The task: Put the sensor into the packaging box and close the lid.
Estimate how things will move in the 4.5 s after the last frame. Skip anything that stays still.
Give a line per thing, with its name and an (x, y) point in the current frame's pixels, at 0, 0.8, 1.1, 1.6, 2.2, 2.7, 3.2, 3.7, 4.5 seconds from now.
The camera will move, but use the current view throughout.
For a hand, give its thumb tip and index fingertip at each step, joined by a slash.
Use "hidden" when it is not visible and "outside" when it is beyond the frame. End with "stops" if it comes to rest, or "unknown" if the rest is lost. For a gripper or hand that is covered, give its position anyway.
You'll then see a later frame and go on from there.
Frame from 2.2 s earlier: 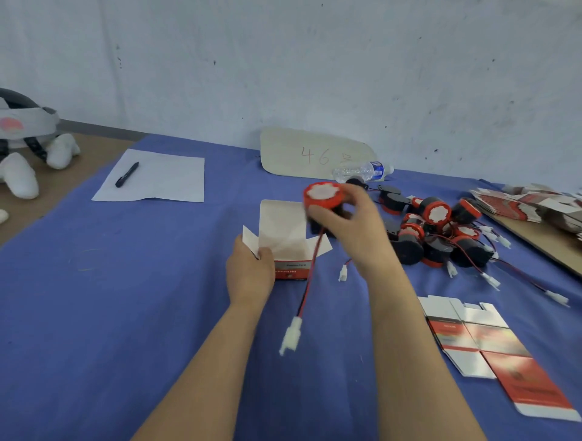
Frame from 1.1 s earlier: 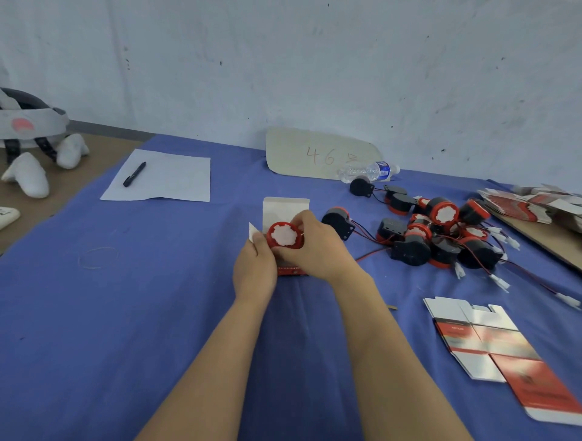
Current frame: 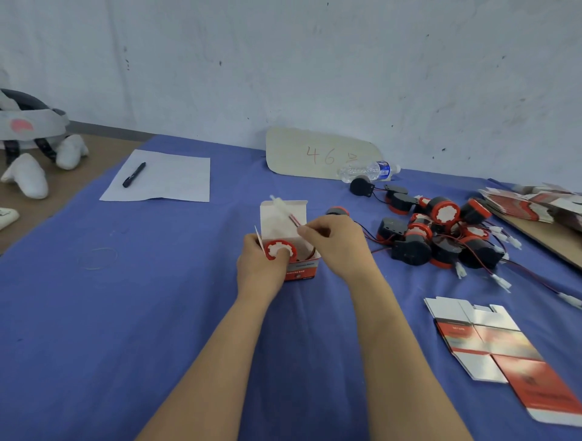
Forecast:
right hand: (301, 226)/(301, 235) (312, 214)/(305, 233) (320, 240)/(318, 231) (292, 227)/(286, 231) (331, 226)/(348, 206) (335, 214)/(322, 208) (307, 240)/(306, 225) (311, 242)/(302, 243) (318, 238)/(305, 228)

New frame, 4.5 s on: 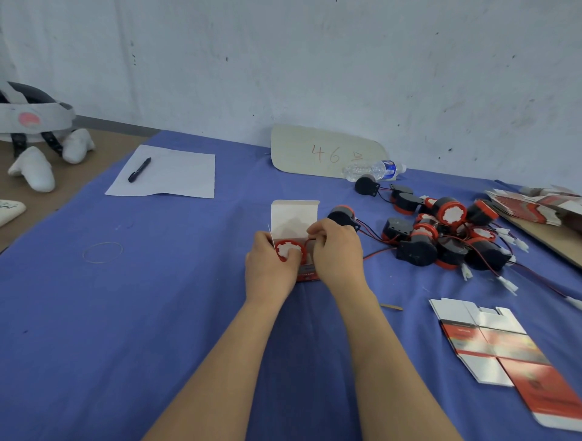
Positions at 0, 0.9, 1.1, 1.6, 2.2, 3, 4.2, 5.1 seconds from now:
left hand: (292, 245)/(277, 239) (294, 246)/(278, 239) (297, 246)/(280, 241) (295, 243)/(276, 225) (285, 246)/(281, 217) (294, 246)/(303, 233) (286, 244)/(305, 232) (288, 247)/(272, 218)
right hand: (323, 236)/(311, 226) (318, 238)/(315, 235) (321, 239)/(337, 230) (302, 243)/(302, 235) (315, 247)/(325, 219) (311, 244)/(304, 235) (320, 244)/(312, 231) (324, 248)/(315, 230)

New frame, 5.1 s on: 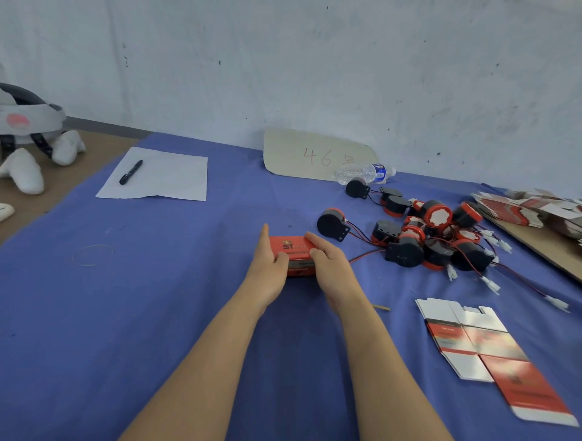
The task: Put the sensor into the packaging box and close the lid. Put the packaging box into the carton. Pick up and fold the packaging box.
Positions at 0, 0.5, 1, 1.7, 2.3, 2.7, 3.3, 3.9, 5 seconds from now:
red and white packaging box: (294, 255) (297, 225) hidden hidden hidden hidden hidden hidden hidden
red and white packaging box: (488, 350) (488, 350) (488, 350) (516, 363) (517, 293) (393, 214) (294, 246) stops
left hand: (278, 249)/(263, 220) (283, 215)/(268, 194) unknown
right hand: (314, 249)/(306, 232) (315, 224)/(313, 208) unknown

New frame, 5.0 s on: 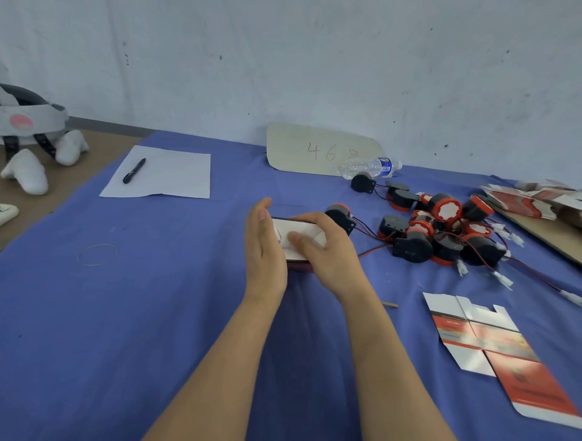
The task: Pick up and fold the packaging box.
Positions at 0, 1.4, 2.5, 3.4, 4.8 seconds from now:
red and white packaging box: (298, 242) (289, 231) (304, 230) (290, 242) (286, 264)
left hand: (260, 212)/(272, 196) (302, 223)/(266, 199) (288, 215)/(294, 215) (266, 236)/(271, 224) (262, 240)/(266, 227)
right hand: (291, 233)/(290, 222) (285, 251)/(296, 234) (305, 230)/(295, 220) (304, 241)/(297, 218) (311, 253)/(296, 234)

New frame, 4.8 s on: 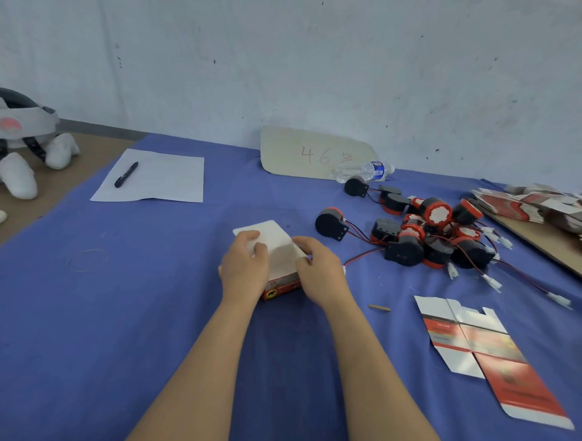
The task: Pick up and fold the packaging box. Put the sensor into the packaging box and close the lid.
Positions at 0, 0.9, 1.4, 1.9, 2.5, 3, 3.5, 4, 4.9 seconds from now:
red and white packaging box: (278, 268) (280, 263) (284, 273) (281, 269) (285, 271) (286, 266) (286, 269) (291, 265) (291, 266)
red and black wired sensor: (331, 224) (334, 215) (286, 257) (285, 255) (288, 259) (287, 250) (285, 258) stops
left hand: (255, 244)/(259, 231) (247, 241)/(262, 222) (259, 238)/(271, 224) (254, 243)/(263, 221) (259, 238)/(264, 218) (255, 235)/(261, 214) (276, 241)/(268, 217) (282, 249)/(253, 212) (273, 250)/(256, 208)
right hand: (304, 257)/(289, 238) (322, 214)/(345, 210) (265, 236)/(281, 212) (273, 254)/(282, 231) (279, 265)/(280, 239) (293, 227)/(289, 236) (299, 241)/(297, 244) (335, 248)/(341, 257) (311, 234)/(322, 220)

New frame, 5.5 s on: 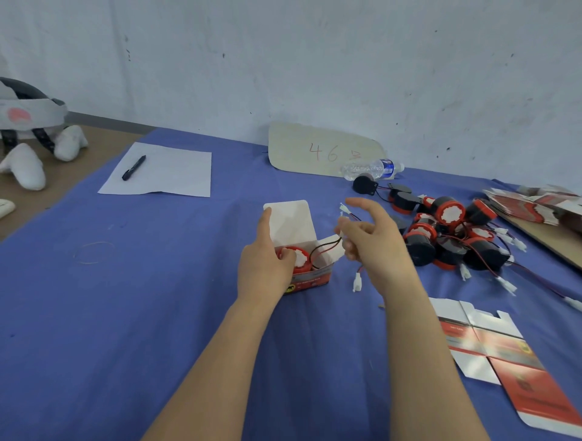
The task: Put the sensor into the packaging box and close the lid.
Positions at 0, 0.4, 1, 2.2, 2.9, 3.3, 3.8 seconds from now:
red and white packaging box: (301, 264) (300, 263) (301, 262) (310, 264) (310, 252) (305, 246) (302, 244)
red and black wired sensor: (296, 259) (296, 258) (298, 259) (306, 261) (305, 251) (302, 243) (300, 245)
left hand: (283, 245)/(264, 204) (282, 246)/(263, 204) (285, 245)/(266, 201) (295, 247)/(281, 200) (287, 226)/(273, 220) (288, 245)/(291, 231) (292, 251)/(300, 222)
right hand: (339, 217)/(340, 205) (330, 225)/(331, 223) (310, 239)/(340, 261) (321, 245)/(338, 247) (337, 250)/(337, 242) (317, 231)/(325, 229) (310, 231)/(323, 236)

